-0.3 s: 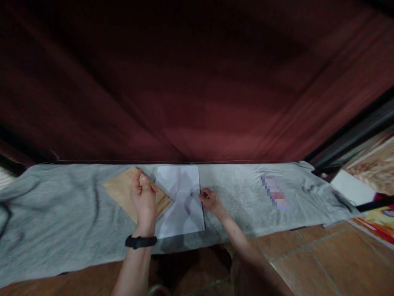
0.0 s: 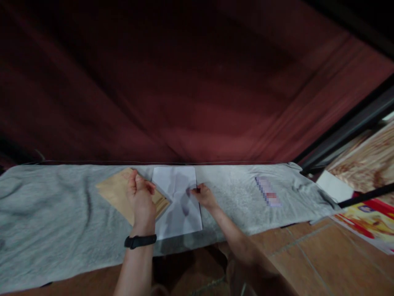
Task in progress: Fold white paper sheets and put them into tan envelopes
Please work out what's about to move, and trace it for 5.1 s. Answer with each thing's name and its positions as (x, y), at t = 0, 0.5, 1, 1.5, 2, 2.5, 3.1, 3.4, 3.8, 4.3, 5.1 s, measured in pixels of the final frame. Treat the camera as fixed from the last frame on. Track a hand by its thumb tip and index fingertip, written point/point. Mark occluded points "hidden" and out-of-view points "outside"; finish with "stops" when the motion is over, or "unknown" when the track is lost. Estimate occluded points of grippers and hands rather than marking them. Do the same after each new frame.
white paper sheet: (179, 200) (178, 200) (177, 200) (200, 195) (222, 200) (221, 196) (221, 194) (221, 194) (229, 191) (225, 194) (223, 193)
left hand: (139, 175)/(139, 171) (142, 175)/(139, 173) (146, 178)/(142, 173) (166, 177)/(162, 173) (206, 191)/(204, 187) (212, 204)/(212, 196) (214, 204)/(215, 189) (212, 203)/(212, 189) (229, 199)/(223, 183) (226, 231)/(242, 225) (225, 219)/(216, 201)
right hand: (193, 191)/(196, 189) (192, 187)/(196, 186) (193, 186)/(196, 189) (218, 180)/(220, 182) (236, 186)/(235, 186) (235, 184)/(234, 183) (213, 194)/(210, 184) (228, 184)/(229, 177) (227, 182)/(215, 179) (234, 179)/(229, 181) (217, 205)/(216, 192)

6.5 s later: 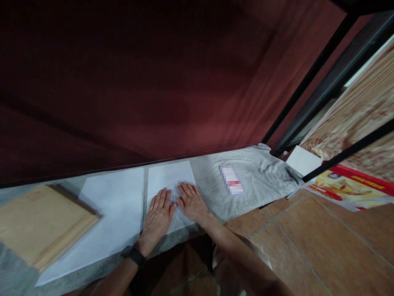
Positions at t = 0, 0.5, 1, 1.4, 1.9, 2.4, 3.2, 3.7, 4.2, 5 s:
white paper sheet: (173, 196) (173, 196) (175, 195) (173, 196) (173, 196) (172, 194) (173, 200) (172, 190) (173, 184) (172, 183)
left hand: (175, 205)/(171, 192) (169, 204)/(168, 190) (171, 206)/(168, 192) (172, 206)/(169, 194) (171, 207)/(170, 194) (166, 236)/(173, 210) (156, 226)/(162, 220) (157, 206)/(156, 208) (153, 195)/(148, 203) (158, 192)/(156, 199)
right hand: (179, 200)/(179, 187) (175, 188)/(176, 178) (193, 187)/(194, 178) (186, 230)/(179, 208) (197, 226)/(181, 214) (199, 208)/(191, 207) (199, 210)/(193, 208) (197, 192)/(198, 197) (195, 186)/(196, 190) (194, 182)/(196, 185)

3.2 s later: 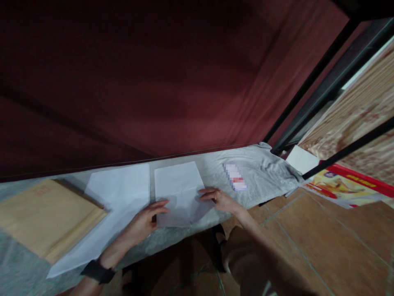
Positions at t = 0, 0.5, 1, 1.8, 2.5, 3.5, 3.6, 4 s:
white paper sheet: (179, 195) (177, 185) (178, 180) stops
left hand: (163, 220)/(168, 214) (164, 200)/(162, 203) (159, 190)/(155, 197) (165, 187)/(161, 194) (160, 188)/(157, 194) (160, 185)/(154, 187) stops
right hand: (205, 204)/(198, 203) (202, 187)/(203, 193) (199, 182)/(200, 186) (198, 178)/(199, 181) (197, 175)/(200, 178) (198, 172)/(199, 173) (197, 172)/(199, 171) (175, 183)/(175, 174)

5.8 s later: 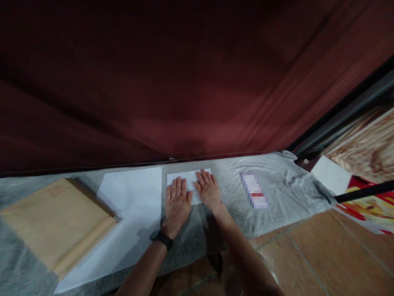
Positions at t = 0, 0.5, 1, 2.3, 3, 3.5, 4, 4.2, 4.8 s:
white paper sheet: (191, 187) (191, 187) (190, 187) (193, 200) stops
left hand: (190, 193)/(185, 181) (191, 193)/(182, 180) (188, 194)/(183, 181) (175, 184)/(177, 174) (192, 187)/(191, 176) (205, 197)/(208, 186) (199, 199)/(203, 187) (200, 204)/(206, 193) (198, 204)/(203, 193)
right hand: (196, 184)/(198, 173) (201, 183)/(202, 172) (203, 185)/(207, 174) (199, 220)/(189, 217) (198, 232)/(189, 224) (199, 232)/(191, 225) (199, 232)/(191, 225) (199, 232)/(192, 224) (201, 231)/(194, 226)

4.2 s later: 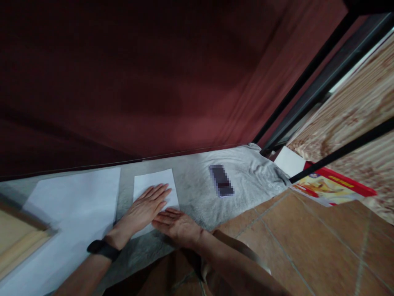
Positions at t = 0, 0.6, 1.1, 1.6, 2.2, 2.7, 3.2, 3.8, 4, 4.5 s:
left hand: (165, 203)/(172, 191) (163, 203)/(169, 191) (159, 209)/(170, 197) (156, 208)/(168, 196) (157, 233)/(162, 211) (141, 231)/(156, 213) (149, 231)/(157, 213) (150, 232)/(156, 216) (149, 231)/(157, 215) (148, 232)/(158, 213)
right hand: (160, 232)/(153, 225) (163, 231)/(156, 226) (168, 227)/(155, 228) (172, 223)/(158, 220) (173, 221)/(161, 219) (179, 220)/(168, 210) (159, 208)/(157, 194) (146, 207)/(142, 196) (149, 203)/(146, 192) (168, 182)/(169, 172)

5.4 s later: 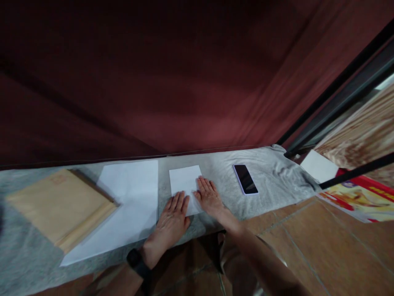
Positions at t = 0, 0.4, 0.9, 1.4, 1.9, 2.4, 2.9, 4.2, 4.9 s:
white paper sheet: (188, 191) (189, 192) (189, 191) (189, 191) (189, 191) (189, 191) (190, 191) (192, 167) (187, 197)
left hand: (185, 217)/(188, 199) (188, 210)/(191, 194) (183, 202)/(180, 186) (195, 203)/(198, 189) (185, 201)/(185, 188) (187, 193)/(185, 179) (176, 191)/(173, 178) (172, 175)/(171, 174) (184, 196)/(193, 190)
right hand: (196, 193)/(198, 180) (194, 202)/(193, 189) (200, 200)/(199, 187) (198, 196)/(198, 187) (201, 189)/(201, 183) (192, 184)/(192, 173) (208, 176)/(209, 170) (206, 168)/(206, 167) (204, 216)/(191, 205)

